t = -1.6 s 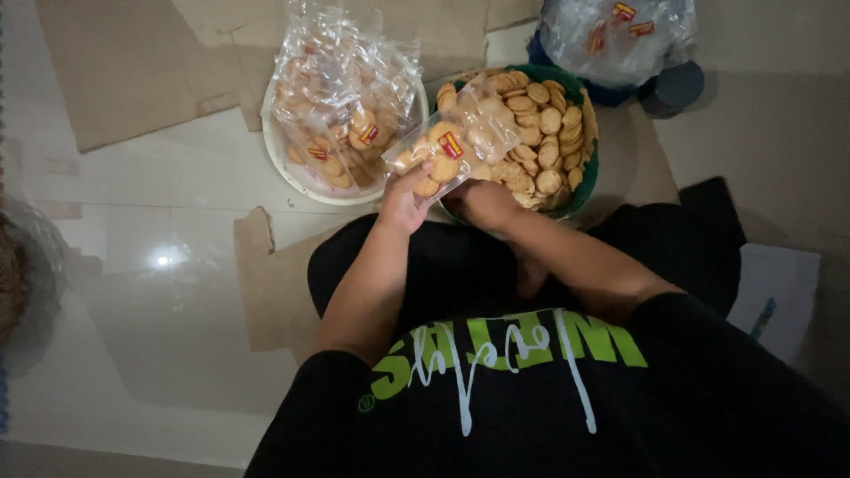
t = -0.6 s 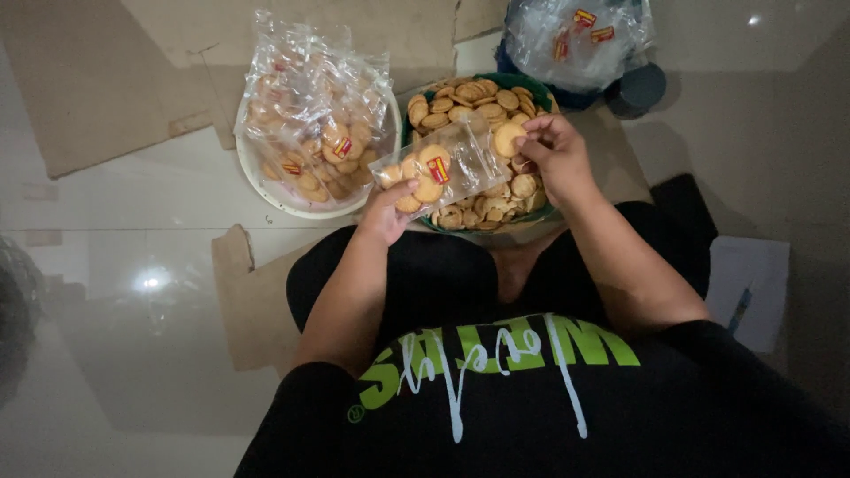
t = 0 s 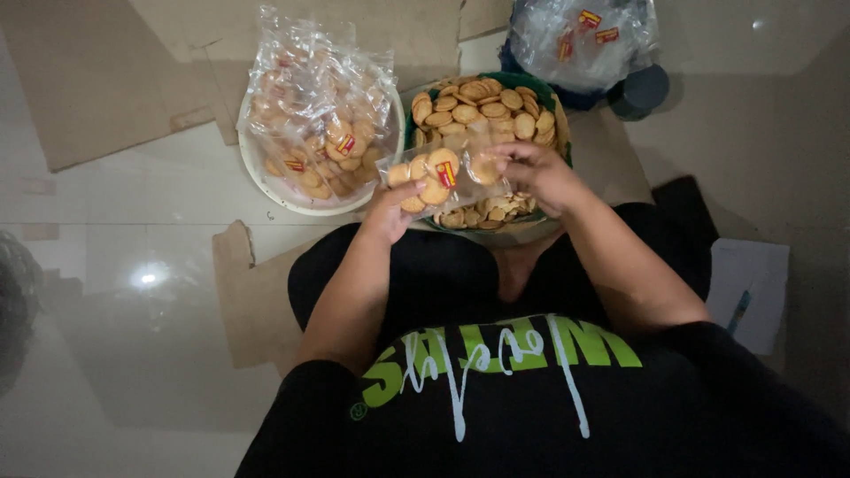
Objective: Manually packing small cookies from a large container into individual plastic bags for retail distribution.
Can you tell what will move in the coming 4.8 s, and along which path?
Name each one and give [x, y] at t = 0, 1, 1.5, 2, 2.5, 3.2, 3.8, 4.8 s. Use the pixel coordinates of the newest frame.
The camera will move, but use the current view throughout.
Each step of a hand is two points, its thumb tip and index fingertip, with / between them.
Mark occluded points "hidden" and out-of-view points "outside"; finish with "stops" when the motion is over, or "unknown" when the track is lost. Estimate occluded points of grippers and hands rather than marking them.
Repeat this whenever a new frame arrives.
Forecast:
clear plastic cookie bag with red label: [446, 174] [451, 177] [469, 182] [470, 201] [429, 174] [424, 165] [437, 177] [442, 184]
round golden cookie: [486, 167] [466, 182] [477, 187] hidden hidden hidden hidden hidden
left hand: [423, 189]/[415, 173] [434, 188]/[424, 171] [401, 160]/[445, 174] [469, 211]/[473, 188] [422, 182]/[424, 174] [432, 171]/[423, 158] [441, 189]/[432, 163] [447, 199]/[440, 170]
right hand: [497, 166]/[493, 149] [482, 180]/[482, 167] [502, 181]/[493, 166] [499, 191]/[483, 186] [501, 132]/[505, 126] [483, 205]/[485, 201] [484, 198]/[486, 195] [511, 145]/[510, 136]

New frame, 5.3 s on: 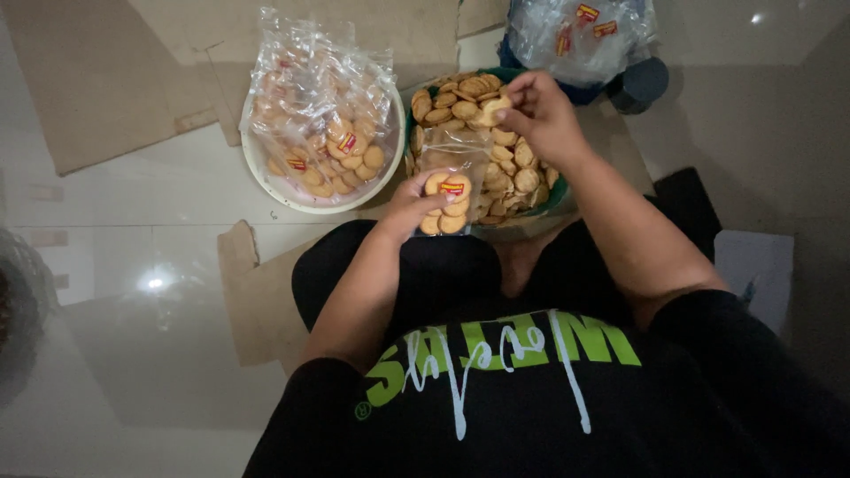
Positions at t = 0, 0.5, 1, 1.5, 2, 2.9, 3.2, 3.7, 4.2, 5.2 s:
clear plastic cookie bag with red label: [450, 185] [455, 190] [455, 190] [454, 189] [459, 190] [464, 189] [464, 191] [466, 184] [467, 185] [489, 190]
round golden cookie: [494, 112] [473, 143] [469, 148] [462, 157] [466, 165] [466, 170] [464, 173] [465, 169] [462, 169] [476, 178]
left hand: [448, 202]/[452, 172] [452, 207]/[459, 176] [459, 210]/[459, 177] [458, 208]/[456, 178] [467, 209]/[464, 181] [472, 208]/[466, 186] [476, 208]/[471, 184] [470, 202]/[465, 170] [463, 160]/[466, 155] [451, 161]/[455, 164]
right hand: [502, 116]/[512, 93] [480, 142]/[472, 131] [470, 151]/[472, 137] [474, 161]/[466, 158] [474, 172]/[474, 155] [483, 175]/[476, 159] [481, 178]/[478, 162] [479, 172]/[470, 154] [473, 154]/[484, 108] [484, 137]/[487, 147]

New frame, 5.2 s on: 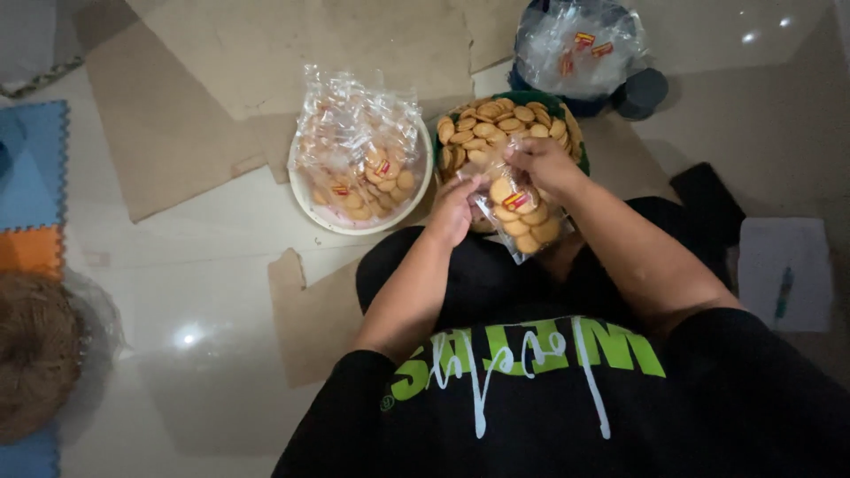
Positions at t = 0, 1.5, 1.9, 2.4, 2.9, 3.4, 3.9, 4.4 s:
clear plastic cookie bag with red label: [517, 200] [519, 217] [538, 216] [533, 208] [536, 208] [540, 209] [535, 205] [504, 183]
round golden cookie: [503, 190] [509, 202] [523, 205] [516, 196] [516, 198] [521, 198] [525, 197] [492, 172]
left hand: [478, 176]/[482, 178] [489, 182]/[492, 188] [517, 183]/[510, 184] [495, 178]/[495, 183] [506, 175]/[502, 180] [513, 179]/[508, 180] [508, 182]/[509, 187] [472, 160]/[474, 160]
right hand: [508, 151]/[512, 160] [529, 163]/[533, 167] [510, 181]/[521, 177] [529, 152]/[531, 161] [523, 159]/[532, 166] [520, 167]/[527, 165] [537, 163]/[548, 160] [565, 134]/[570, 132]

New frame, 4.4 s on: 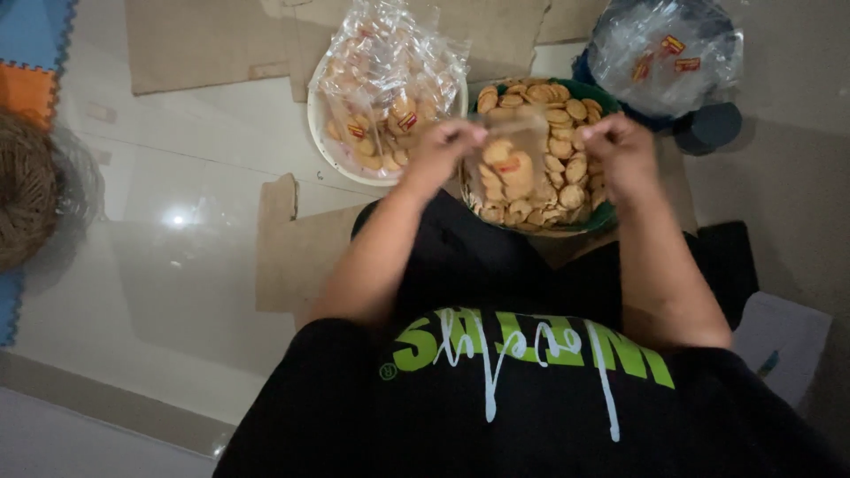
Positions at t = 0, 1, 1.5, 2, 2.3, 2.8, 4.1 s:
clear plastic cookie bag with red label: [507, 163] [420, 109] [450, 116] stops
clear plastic cookie bag with red label: hidden hidden hidden hidden [654, 80] [664, 74] [489, 218]
left hand: [482, 133]/[484, 134] [398, 104]/[396, 88] [454, 182]/[450, 154] [476, 227]/[479, 216] [481, 228]/[483, 215] [494, 210]/[494, 201] [504, 191]/[525, 173]
right hand: [581, 134]/[587, 133] [643, 107]/[643, 121] [729, 101]/[733, 98] [636, 107]/[684, 48] [646, 115]/[654, 111] [649, 107]/[649, 90] [522, 207]/[529, 198]

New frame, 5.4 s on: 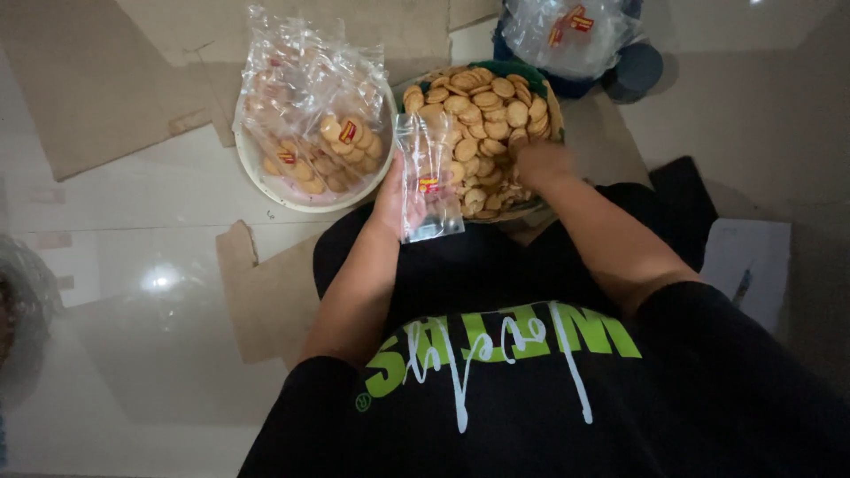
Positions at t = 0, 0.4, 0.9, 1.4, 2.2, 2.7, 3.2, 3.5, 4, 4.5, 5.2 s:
clear plastic cookie bag with red label: [428, 178] [433, 183] [438, 190] [443, 202] [442, 169] [453, 167] [435, 148] [434, 147] [435, 150] [438, 152] [440, 154]
round golden cookie: hidden hidden [508, 130] [492, 115] [455, 158] [447, 162] [421, 145] [421, 147] stops
left hand: [391, 151]/[434, 161] [406, 153]/[443, 166] [409, 148]/[449, 172] [421, 161]/[460, 177] [367, 145]/[438, 147] [449, 188]/[438, 181] [422, 165]/[416, 170] [422, 166]/[415, 171] [423, 167]/[414, 166] [426, 167]/[418, 161] [428, 169]/[421, 163]
right hand: [519, 170]/[530, 167] [513, 173]/[519, 153] [513, 137]/[518, 132] [502, 117]/[511, 98] [486, 153]/[484, 144] [489, 184]/[477, 166] [520, 140]/[521, 131] [514, 152]/[523, 137] [528, 104]/[537, 87] [511, 106]/[519, 91] [515, 108]/[518, 92]

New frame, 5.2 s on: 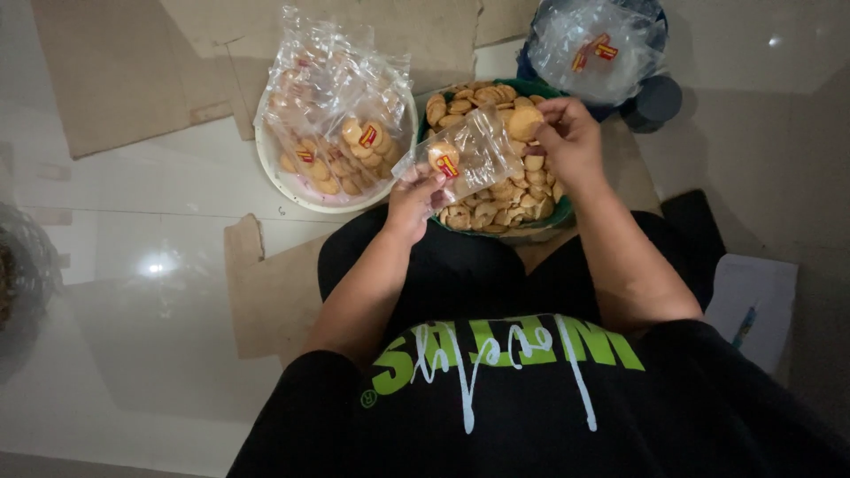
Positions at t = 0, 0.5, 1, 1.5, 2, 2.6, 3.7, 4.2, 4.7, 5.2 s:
clear plastic cookie bag with red label: [457, 162] [456, 162] [458, 166] [458, 170] [459, 171] [464, 173] [478, 187] [481, 172] [464, 140] [438, 138]
round golden cookie: [444, 157] [443, 157] [446, 160] [452, 160] [452, 160] [456, 164] [455, 197] [437, 175] [419, 152] [397, 153]
round golden cookie: [525, 123] [521, 127] [507, 140] [486, 166] [472, 179] [467, 185] [477, 206] [467, 204] [436, 173] [411, 173]
left hand: [443, 176]/[437, 169] [444, 176]/[435, 168] [445, 177]/[437, 171] [450, 179]/[443, 177] [449, 180]/[444, 175] [440, 172]/[439, 172] [482, 199]/[475, 188] [467, 195]/[460, 191] [419, 168]/[424, 151] [394, 158]/[399, 159]
right hand: [536, 123]/[540, 108] [535, 128]/[534, 109] [517, 137]/[527, 120] [489, 177]/[496, 146] [487, 181]/[488, 165] [497, 183]/[492, 175] [494, 158]/[498, 156] [506, 144]/[510, 143] [544, 98]/[536, 82] [502, 185]/[509, 187]

